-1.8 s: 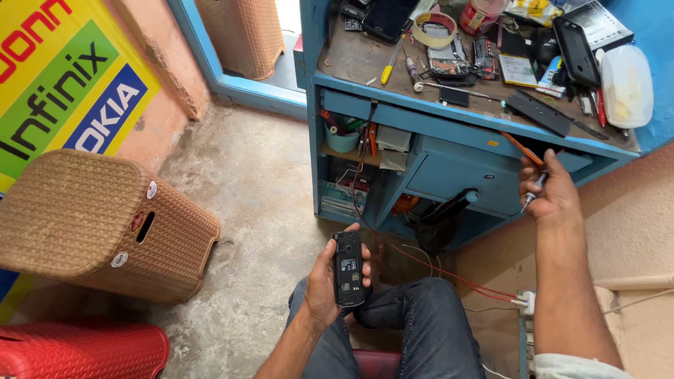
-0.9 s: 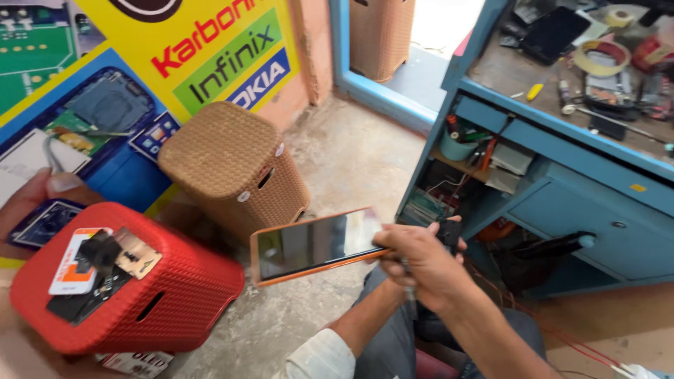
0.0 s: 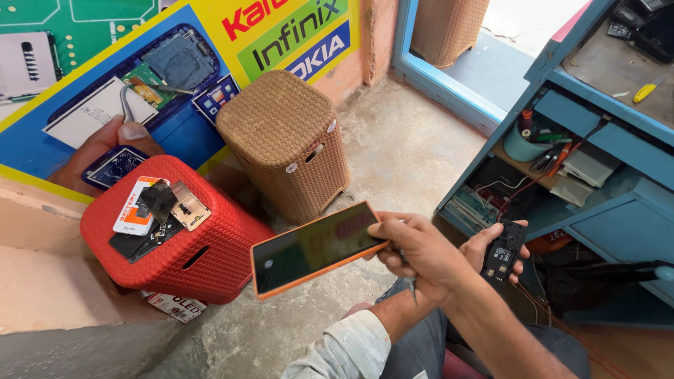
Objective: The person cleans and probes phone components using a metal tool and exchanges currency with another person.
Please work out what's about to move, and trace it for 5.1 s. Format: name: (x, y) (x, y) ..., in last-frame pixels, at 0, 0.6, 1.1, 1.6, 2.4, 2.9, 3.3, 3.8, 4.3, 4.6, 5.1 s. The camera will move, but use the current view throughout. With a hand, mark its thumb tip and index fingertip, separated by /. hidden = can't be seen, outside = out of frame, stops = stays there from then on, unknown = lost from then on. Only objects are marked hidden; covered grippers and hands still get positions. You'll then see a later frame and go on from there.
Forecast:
black feature phone with open back: (503, 254) (512, 256) (518, 249) (517, 248) (497, 245) (500, 251) (497, 250) (498, 250) (501, 250) (511, 246) (514, 242)
smartphone in orange case: (319, 249) (190, 352) (192, 350) (195, 346) (214, 302) (237, 285) (235, 289) (234, 290) (195, 331) (172, 357) (193, 318)
small grey screwdriver: (411, 280) (292, 311) (288, 315) (292, 311) (280, 305) (278, 305) (277, 307) (277, 308) (282, 311) (274, 308) (291, 285)
left hand: (496, 224)/(521, 223) (502, 227)/(526, 230) (507, 222)/(532, 222) (508, 220)/(532, 222) (492, 210)/(522, 212) (490, 214)/(522, 217) (488, 214)/(522, 216) (489, 215)/(523, 218) (492, 215)/(523, 220) (501, 215)/(529, 221) (502, 214)/(532, 219)
right hand: (374, 225)/(362, 226) (255, 330)/(247, 301) (250, 334)/(245, 309) (255, 331)/(249, 306) (260, 321)/(248, 300) (266, 322)/(252, 294) (265, 323)/(250, 296) (267, 321)/(251, 296) (256, 335)/(241, 311) (241, 331)/(227, 310) (256, 300)/(248, 283)

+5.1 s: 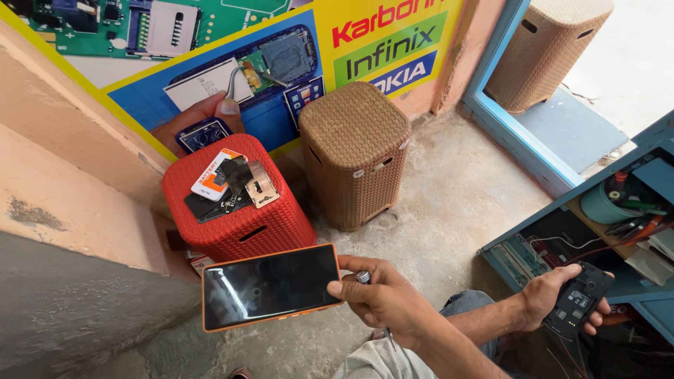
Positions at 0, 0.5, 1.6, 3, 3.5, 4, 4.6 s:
smartphone in orange case: (272, 286) (271, 290) (265, 301) (261, 290) (261, 281) (261, 274) (220, 326)
small grey screwdriver: (363, 280) (361, 280) (357, 285) (299, 313) hidden hidden (285, 340)
right hand: (333, 286)/(321, 268) (331, 287)/(319, 273) (328, 296)/(313, 279) (287, 330)/(270, 305) unknown

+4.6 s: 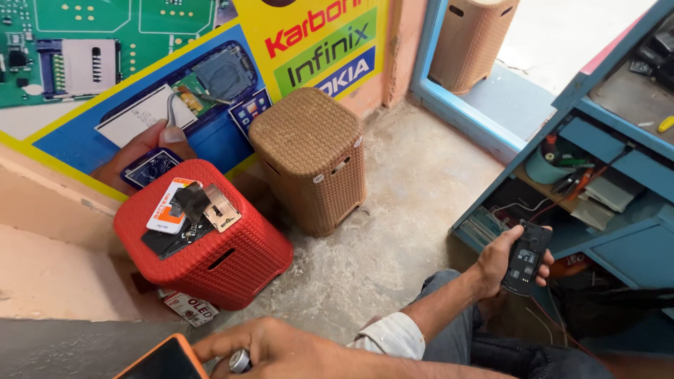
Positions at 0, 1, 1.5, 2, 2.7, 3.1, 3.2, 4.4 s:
black feature phone with open back: (526, 259) (522, 264) (520, 284) (525, 314) (529, 320) (529, 320) (528, 321) (523, 313)
small grey screwdriver: (240, 361) (464, 364) (549, 365) (637, 378) (605, 319) (605, 318) (606, 318) (583, 301)
left hand: (518, 224)/(550, 232) (513, 228)/(545, 231) (517, 243)/(552, 253) (523, 275)/(559, 292) (527, 278)/(566, 292) (528, 278)/(567, 292) (527, 278)/(564, 293) (523, 273)/(553, 286)

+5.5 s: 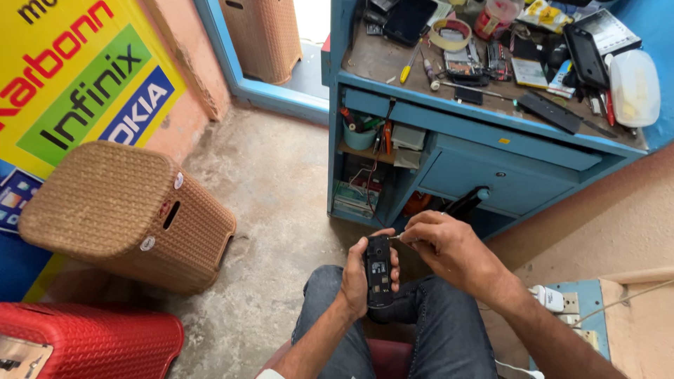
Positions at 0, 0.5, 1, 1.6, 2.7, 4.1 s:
black feature phone with open back: (379, 272) (372, 269) (373, 267) (370, 266) (371, 269) (366, 276)
small grey screwdriver: (406, 238) (461, 192) (585, 107) hidden (461, 61) (392, 55)
left hand: (362, 238)/(393, 232) (355, 235)/(386, 228) (355, 233)/(386, 226) (352, 233)/(381, 225) (353, 235)/(383, 228) (349, 245)/(377, 239)
right hand: (414, 244)/(405, 237) (469, 202)/(469, 188) (586, 112)/(596, 100) (576, 99)/(580, 95) (462, 75)/(469, 52) (602, 117)/(603, 113)

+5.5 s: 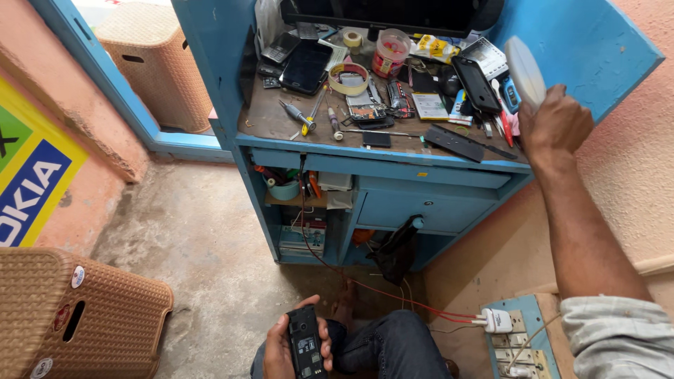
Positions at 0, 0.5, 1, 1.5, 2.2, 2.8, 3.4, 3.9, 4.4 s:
translucent white plastic box: (524, 72) (490, 80) stops
right hand: (523, 108)/(551, 102) (514, 100)/(529, 90) (527, 143)/(521, 137) (529, 122)/(538, 117) (520, 140)/(526, 138) (528, 145)/(526, 133) (512, 136)/(523, 136) (536, 130)/(550, 131) unknown

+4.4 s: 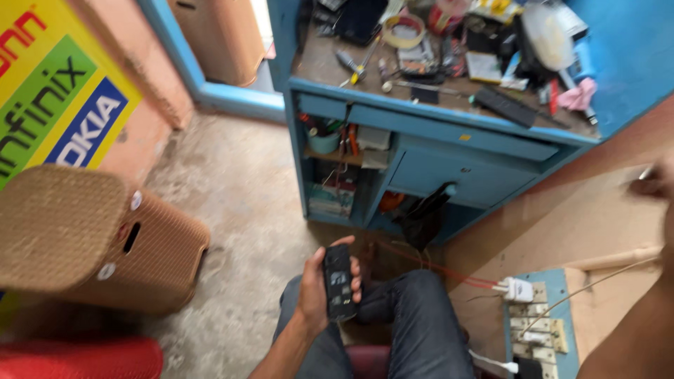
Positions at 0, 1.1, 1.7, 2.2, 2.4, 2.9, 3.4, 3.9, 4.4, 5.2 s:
black feature phone with open back: (338, 282) (363, 336) (363, 322) (367, 321) (368, 326) (365, 343) (374, 352) (374, 359) (372, 353) (362, 347)
flat metal pry tool: hidden (446, 336) (456, 302) (464, 313) (466, 312) (461, 318) (444, 340) (446, 313) (458, 304) (442, 356)
left hand: (320, 248)/(352, 239) (334, 295)/(382, 287) (334, 286)/(377, 276) (338, 283)/(379, 268) (337, 286)/(381, 272) (333, 297)/(385, 289) (343, 305)/(393, 296) (351, 316)/(395, 315) (343, 304)/(392, 314) (331, 306)/(376, 291)

